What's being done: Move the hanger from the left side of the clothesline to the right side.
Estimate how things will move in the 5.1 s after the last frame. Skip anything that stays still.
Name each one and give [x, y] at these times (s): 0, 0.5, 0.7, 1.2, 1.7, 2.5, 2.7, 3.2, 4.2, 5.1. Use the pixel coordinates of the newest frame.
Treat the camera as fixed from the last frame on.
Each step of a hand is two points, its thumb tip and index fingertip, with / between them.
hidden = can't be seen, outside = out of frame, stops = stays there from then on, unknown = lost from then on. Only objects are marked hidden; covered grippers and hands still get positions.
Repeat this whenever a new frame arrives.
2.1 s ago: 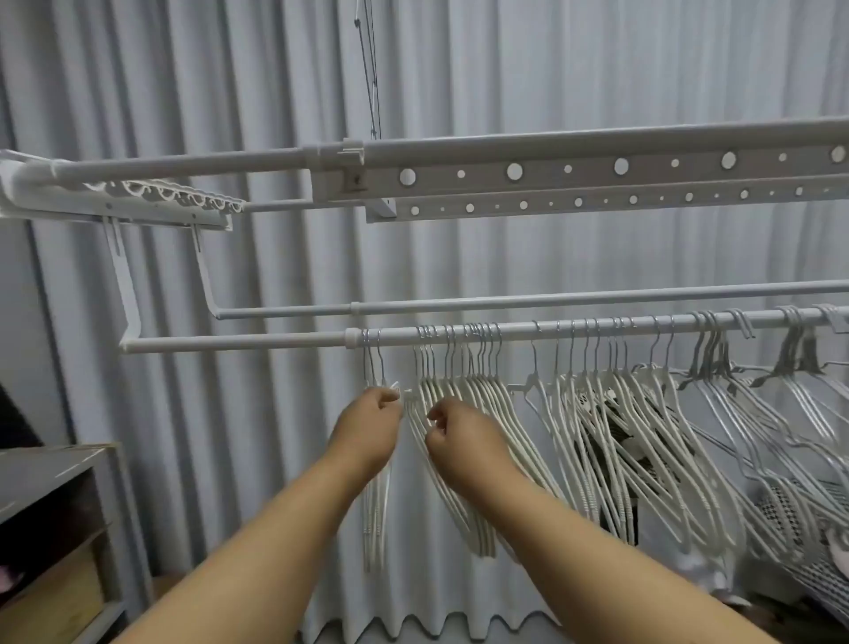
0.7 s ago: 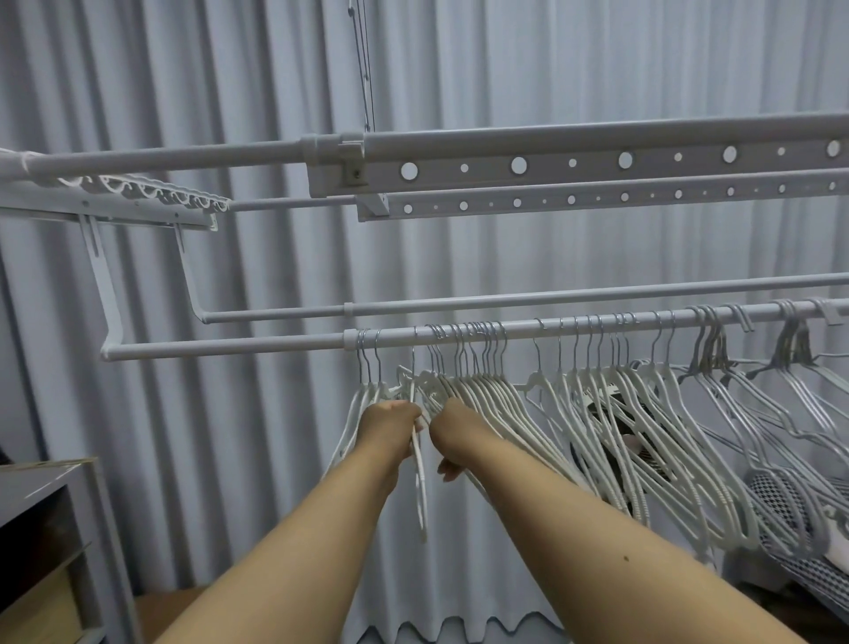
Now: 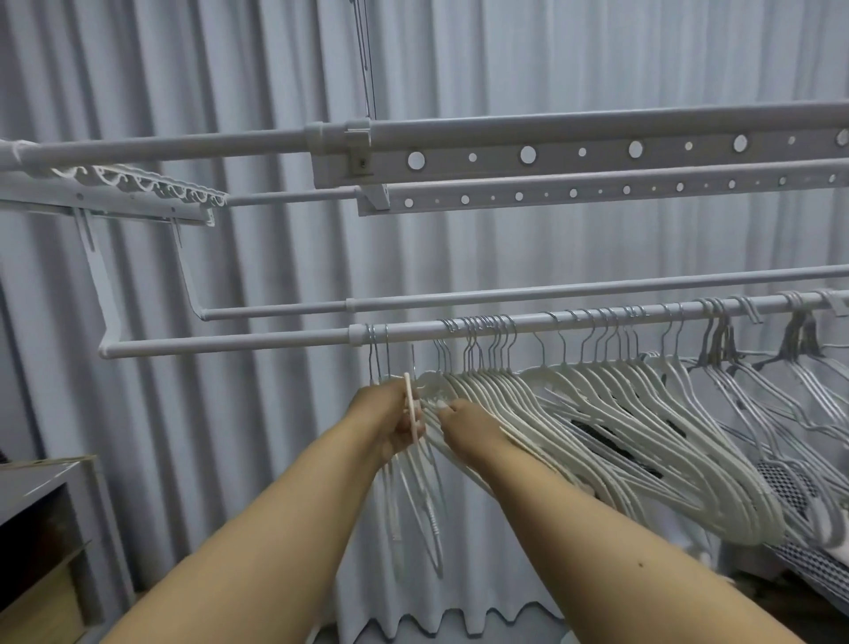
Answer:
white plastic hanger: [413, 425] [431, 455] [452, 461] [472, 470] [478, 482] [416, 468] [410, 464] [397, 423] hidden hidden
white plastic hanger: hidden hidden hidden hidden hidden hidden hidden [466, 451] [426, 446] [494, 481]
left hand: [412, 399]/[421, 395] [395, 394]/[404, 403] [431, 449]/[383, 447] [422, 459]/[439, 462] [391, 447]/[393, 448] [377, 454]/[380, 450] [366, 456]/[378, 459] [436, 425]/[445, 417] [435, 422]/[440, 427] [429, 492]/[375, 459]
right hand: [444, 408]/[437, 425] [477, 402]/[472, 428] [515, 405]/[500, 434] [575, 425]/[540, 441] [577, 427]/[544, 448] [400, 397]/[400, 383] [396, 388]/[396, 382] [482, 381]/[465, 377] [461, 418]/[445, 424] [577, 401]/[539, 427]

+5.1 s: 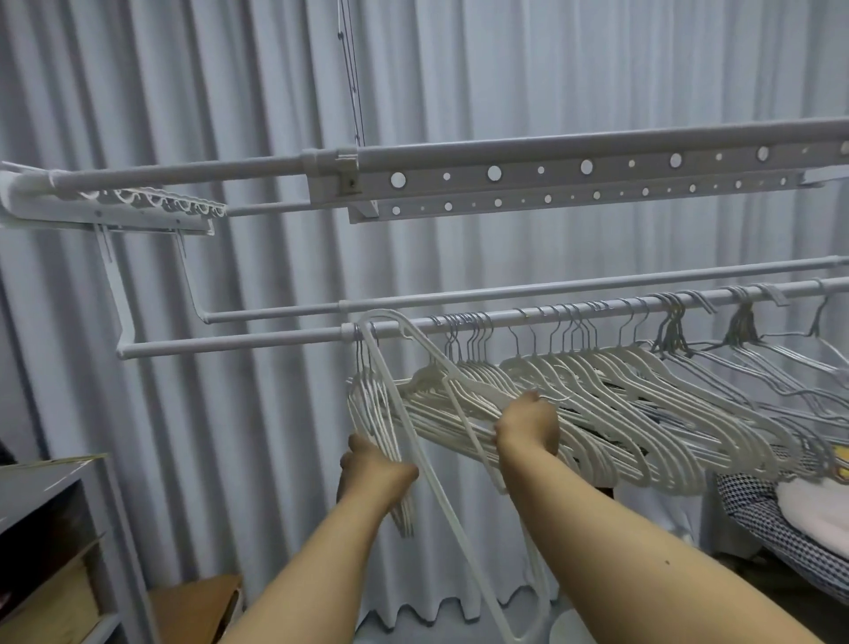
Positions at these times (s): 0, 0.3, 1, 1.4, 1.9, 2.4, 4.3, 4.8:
white plastic hanger: [458, 451] [463, 460] [407, 450] [390, 438] [381, 426] [381, 426] hidden hidden
white plastic hanger: hidden hidden hidden hidden [439, 445] [432, 435] [454, 443] [458, 469]
left hand: [409, 469]/[362, 444] [373, 462]/[356, 450] [379, 450]/[379, 444] [371, 439]/[376, 436] [372, 405]/[366, 386] [434, 430]/[441, 435] [399, 451]/[345, 408] [369, 449]/[349, 416]
right hand: [535, 386]/[506, 411] [547, 390]/[527, 406] [400, 375]/[395, 370] [390, 378]/[389, 371] [434, 368]/[411, 361] [446, 376]/[436, 378] [524, 393]/[510, 406] [523, 403]/[505, 414]

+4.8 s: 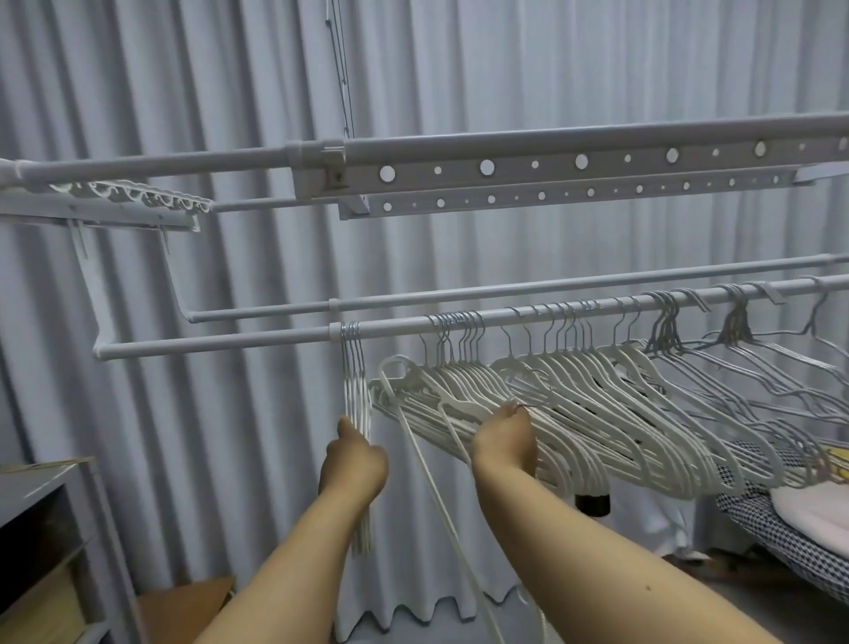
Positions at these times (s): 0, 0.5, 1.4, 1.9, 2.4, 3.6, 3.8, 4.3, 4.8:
white plastic hanger: [458, 471] [411, 453] [383, 419] [383, 419] hidden hidden hidden hidden hidden
white plastic hanger: hidden hidden [442, 441] [432, 436] [431, 443] [460, 457] [464, 460] [425, 451] [386, 445]
left hand: [365, 451]/[345, 417] [368, 448]/[359, 424] [425, 421]/[418, 400] [439, 440]/[443, 440] [433, 405]/[443, 410] [363, 460]/[342, 412] [364, 460]/[349, 413] [383, 437]/[356, 409] [374, 429]/[358, 420]
right hand: [524, 403]/[505, 414] [397, 378]/[398, 364] [452, 382]/[443, 377] [444, 385]/[435, 400] [452, 396]/[448, 398] [551, 394]/[531, 410] [539, 394]/[522, 409] [424, 357]/[415, 365] [393, 382]/[389, 389]

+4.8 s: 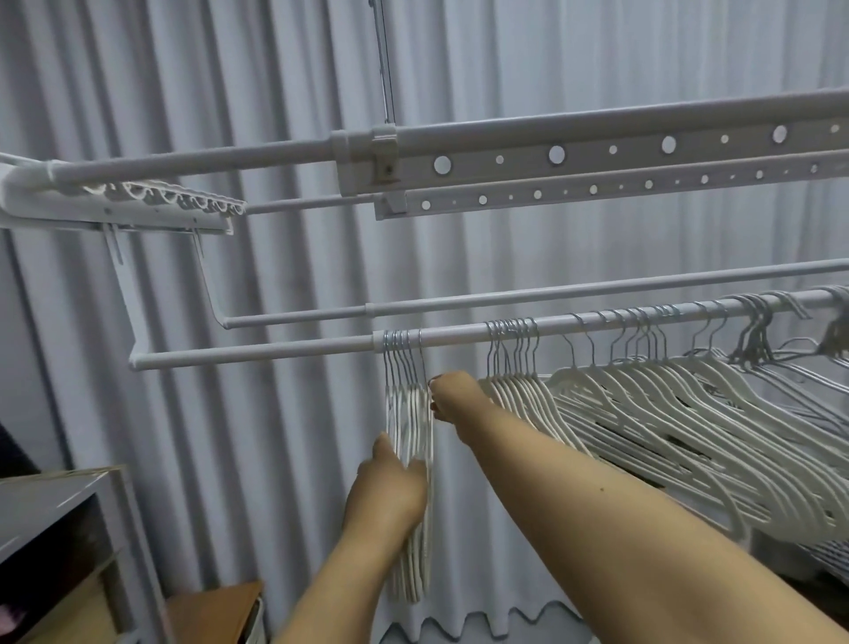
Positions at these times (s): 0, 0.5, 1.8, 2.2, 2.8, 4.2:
white plastic hanger: [428, 471] [426, 431] hidden hidden hidden hidden
white plastic hanger: hidden hidden [517, 477] [482, 444] [463, 492] [544, 489]
left hand: [416, 454]/[397, 441] [478, 438]/[460, 415] [478, 449]/[482, 442] [479, 435]/[485, 434] [474, 432]/[486, 439] [413, 479]/[386, 417]
right hand: [434, 399]/[429, 405] [500, 398]/[484, 403] [520, 434]/[509, 442] [507, 423]/[500, 429] [505, 401]/[494, 430] [604, 407]/[599, 412]

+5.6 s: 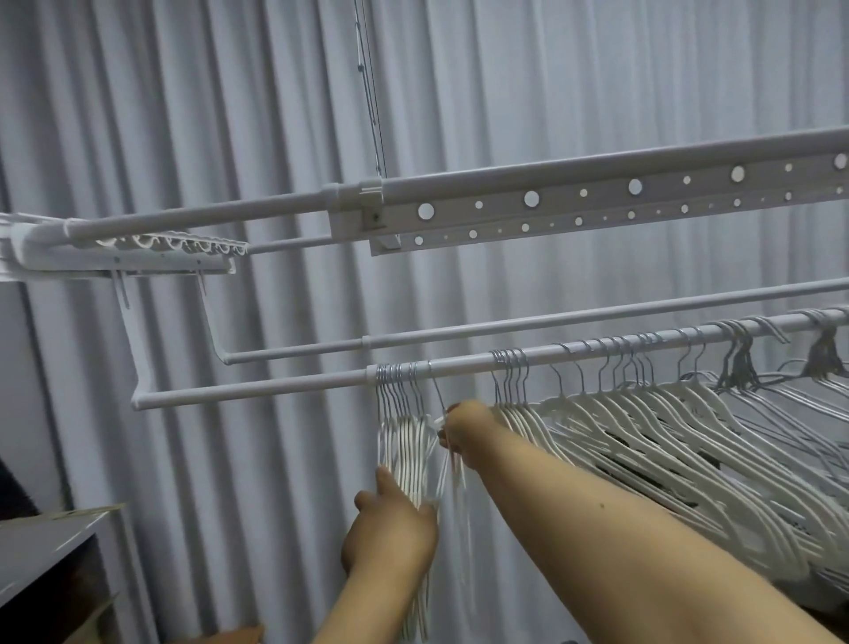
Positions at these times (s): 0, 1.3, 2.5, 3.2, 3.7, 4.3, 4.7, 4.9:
white plastic hanger: [455, 498] [421, 468] hidden hidden hidden hidden hidden hidden
white plastic hanger: hidden [478, 502] [475, 493] [484, 500] [481, 492] [463, 501] [452, 491] [447, 488]
left hand: [425, 491]/[374, 462] [476, 464]/[482, 483] [475, 460]/[473, 473] [474, 469]/[470, 486] [466, 461]/[470, 478] [456, 468]/[463, 484] [449, 454]/[456, 462] [443, 453]/[449, 461]
right hand: [446, 427]/[444, 418] [505, 462]/[489, 463] [536, 472]/[516, 464] [523, 459]/[511, 455] [522, 457]/[508, 449] [536, 471]/[520, 455] [469, 451]/[467, 450] [488, 469]/[485, 478]

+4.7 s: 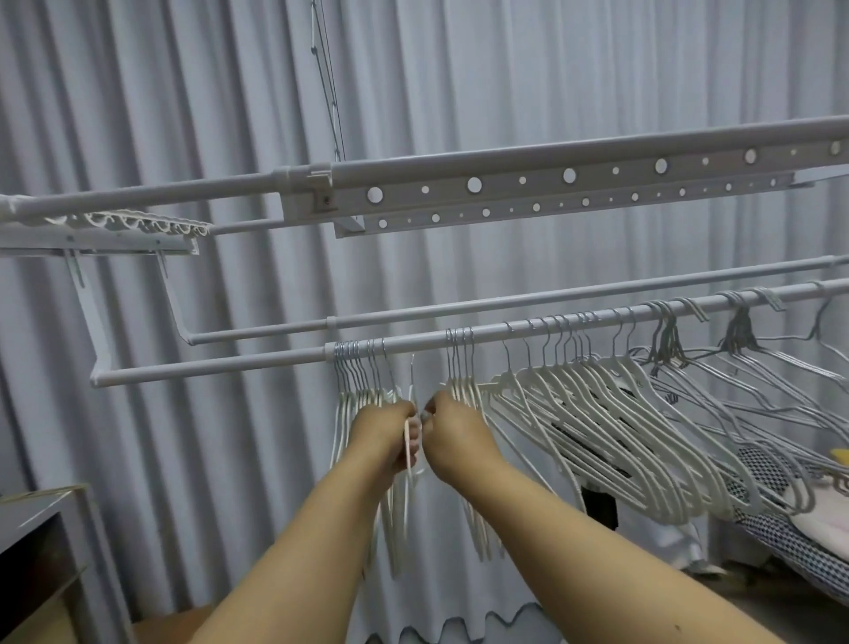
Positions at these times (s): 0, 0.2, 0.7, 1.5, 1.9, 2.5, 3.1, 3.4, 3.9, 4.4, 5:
white plastic hanger: [410, 445] [406, 442] [420, 459] [460, 471] [484, 495] [441, 457] [413, 427] [413, 427] hidden hidden hidden
white plastic hanger: hidden hidden hidden hidden hidden hidden [463, 455] [462, 444] [434, 443] [420, 471] [476, 473]
left hand: [413, 418]/[417, 424] [406, 417]/[411, 423] [417, 422]/[424, 435] [422, 456]/[363, 405] [395, 476]/[347, 420] [407, 472]/[360, 431] [458, 432]/[447, 415] [465, 449]/[469, 459] [430, 441]/[446, 438] [424, 411]/[436, 419] [419, 464]/[393, 437]
right hand: [430, 414]/[429, 414] [448, 431]/[446, 440] [455, 432]/[454, 445] [561, 414]/[541, 428] [561, 419]/[545, 438] [419, 392]/[420, 377] [471, 393]/[456, 393] [483, 402]/[469, 407] [454, 406]/[448, 422] [453, 395]/[454, 424] [574, 404]/[549, 424]

